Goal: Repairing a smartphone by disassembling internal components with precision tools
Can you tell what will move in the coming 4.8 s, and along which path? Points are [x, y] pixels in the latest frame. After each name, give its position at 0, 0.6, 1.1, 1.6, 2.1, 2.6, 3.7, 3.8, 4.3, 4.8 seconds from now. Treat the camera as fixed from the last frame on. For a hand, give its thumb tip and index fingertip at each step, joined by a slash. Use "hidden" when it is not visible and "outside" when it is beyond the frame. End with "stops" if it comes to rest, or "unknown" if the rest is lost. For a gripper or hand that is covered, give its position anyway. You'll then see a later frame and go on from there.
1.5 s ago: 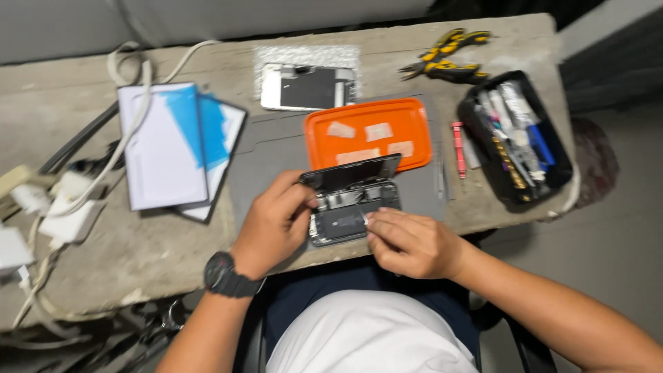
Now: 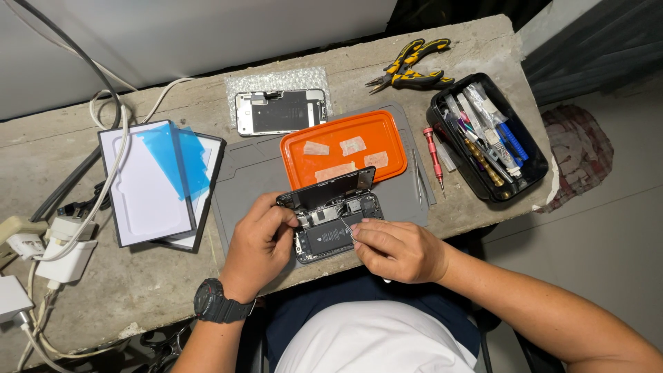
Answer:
black smartphone under repair: [336, 220] [337, 220] [336, 222] [335, 222] [338, 227] [337, 220] [339, 225] [350, 225] stops
silver tweezers: [350, 230] [364, 243] [388, 184] [398, 194] [393, 214] [402, 241] [538, 162] [551, 151] [556, 128] [537, 136]
left hand: [287, 222]/[292, 226] [287, 223]/[290, 227] [282, 223]/[282, 227] [283, 222]/[272, 218] [302, 245]/[294, 214] [306, 259]/[304, 219] [339, 230]/[332, 197] [358, 218]/[352, 189] [420, 178]/[422, 166] [446, 182]/[449, 160]
right hand: [357, 248]/[359, 251] [361, 248]/[360, 247] [393, 188]/[390, 171] [379, 188]/[373, 176] [385, 206]/[373, 202] [386, 228]/[376, 226] [538, 163]/[518, 156] [547, 153]/[525, 144] [549, 128]/[526, 129] [528, 136]/[508, 135]

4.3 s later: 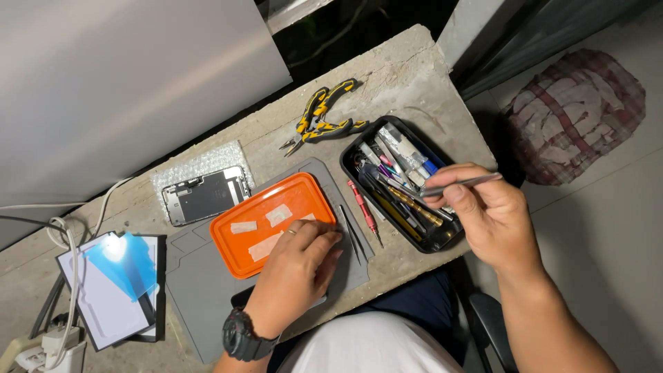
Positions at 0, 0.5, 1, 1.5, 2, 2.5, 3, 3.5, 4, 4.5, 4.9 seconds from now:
silver tweezers: [461, 184] [436, 203] [431, 208] [442, 214] [440, 216] [440, 224] [430, 239] [420, 222] [404, 229] [424, 232] [466, 238]
small translucent plastic cap: [374, 210] [374, 210] [374, 210] [373, 208] [323, 202] [330, 205] [339, 189] [330, 201] [325, 210] [329, 208] [320, 187]
black plastic tool box: [404, 182] [404, 182] [404, 182] [404, 182] [404, 182] [404, 182] [404, 182] [412, 162] stops
left hand: [338, 250]/[340, 236] [370, 245]/[371, 219] [369, 231]/[354, 210] [378, 230]/[356, 199] [329, 224]/[311, 194] [338, 227]/[322, 197] [347, 203]/[328, 177] [337, 220]/[321, 192] [333, 229]/[318, 200] [339, 227]/[323, 197] [327, 207]/[314, 174]
right hand: [451, 189]/[433, 186] [424, 206]/[409, 202] [419, 207]/[409, 201] [430, 210]/[422, 203] [429, 211]/[420, 205] [436, 220]/[422, 215] [424, 244]/[411, 221] [414, 219]/[407, 211] [392, 221]/[397, 218] [406, 223]/[414, 221] [448, 227]/[453, 224]

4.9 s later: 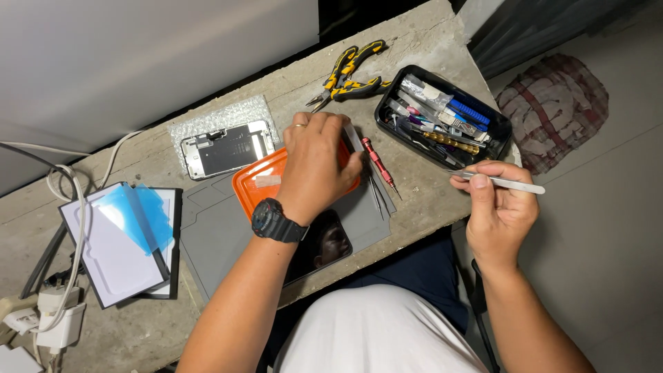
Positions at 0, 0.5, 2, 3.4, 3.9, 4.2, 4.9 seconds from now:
silver tweezers: [497, 181] [486, 168] [500, 143] [502, 148] [467, 186] [395, 166] [377, 175]
small translucent plastic cap: [353, 139] [339, 121] hidden [355, 114] stops
black plastic tool box: [443, 120] [443, 120] [443, 148] stops
left hand: [356, 161]/[346, 128] [348, 139]/[329, 118] [393, 100]/[398, 96] [378, 180]/[378, 177] [442, 185]/[451, 161] [405, 174]/[401, 163] [388, 183]/[377, 177]
right hand: [481, 172]/[483, 170] [469, 161]/[469, 159] [483, 147]/[486, 132] [485, 154]/[486, 145] [442, 188]/[445, 176] [462, 154]/[458, 147] [433, 171]/[446, 166]

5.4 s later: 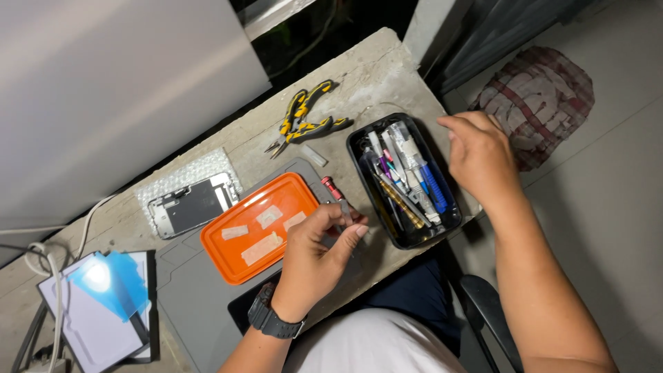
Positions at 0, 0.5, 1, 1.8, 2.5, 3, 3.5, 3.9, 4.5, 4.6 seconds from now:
silver tweezers: [347, 216] [364, 208] [344, 211] [321, 229] [305, 235] [301, 238] [304, 236] [306, 235] [338, 222] [340, 222]
gold precision screwdriver: [400, 203] [400, 203] [400, 203] [394, 188] [430, 162] [381, 170] [337, 178] [360, 192] stops
left hand: [366, 229]/[356, 224] [380, 220]/[369, 215] [362, 227]/[349, 228] [338, 244]/[325, 248] [323, 252]/[312, 255] [320, 252]/[306, 258] [323, 253]/[310, 257] [325, 252]/[313, 257] [356, 240]/[343, 245] [356, 239]/[345, 244]
right hand: [450, 134]/[436, 124] [453, 129]/[428, 117] [446, 165]/[441, 159] [405, 200]/[418, 198] [441, 180]/[440, 191] [356, 215]/[352, 213] [335, 193]/[342, 198] [386, 186]/[380, 179] [447, 178]/[436, 167] [447, 174]/[436, 165]

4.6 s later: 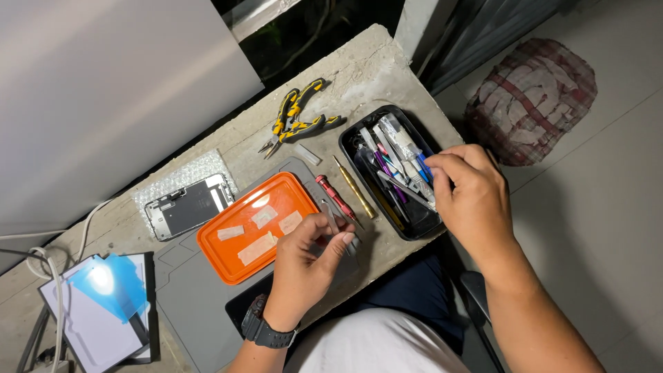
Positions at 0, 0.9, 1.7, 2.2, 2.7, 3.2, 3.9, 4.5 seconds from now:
silver tweezers: [331, 219] [327, 220] [308, 225] [326, 220] [340, 212] [339, 212] [328, 218] [330, 222]
silver precision screwdriver: [404, 191] [401, 184] [335, 184] [350, 201] stops
left hand: [348, 236]/[337, 240] [345, 236]/[335, 238] [326, 242]/[320, 237] [341, 239]/[336, 231] [358, 231]/[348, 231] [357, 230]/[344, 234] [344, 237]/[334, 238] [345, 238]/[333, 240]
right hand: [439, 169]/[428, 159] [413, 194]/[416, 192] [352, 208]/[354, 212] [427, 191]/[419, 186] [433, 175]/[426, 169] [396, 181]/[413, 174] [419, 139]/[421, 143] [404, 146]/[411, 138]

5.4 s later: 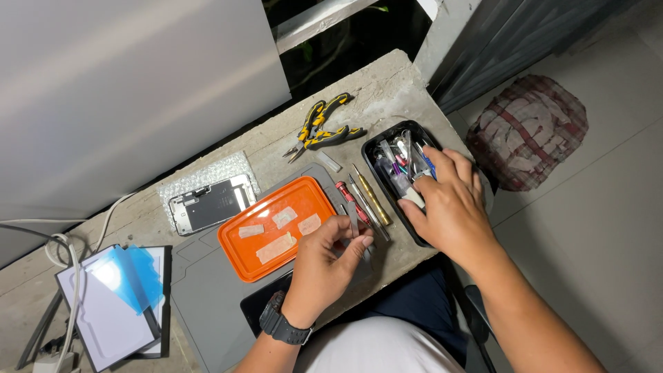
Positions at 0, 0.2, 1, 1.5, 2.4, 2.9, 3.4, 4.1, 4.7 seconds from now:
small white and clear plastic packet: [405, 186] [418, 179] [422, 93] [415, 107] stops
slim pointed metal tool: [408, 150] [408, 150] [408, 150] [408, 150] [407, 149] [445, 106] [436, 127] [417, 108] [397, 115]
right hand: [404, 203]/[421, 197] [414, 187]/[423, 187] [427, 101]/[429, 88] [437, 118]/[436, 114] [421, 160]/[422, 157] [463, 123]/[457, 124] [451, 138]/[449, 137] [427, 128]/[421, 128] [416, 188]/[414, 183]

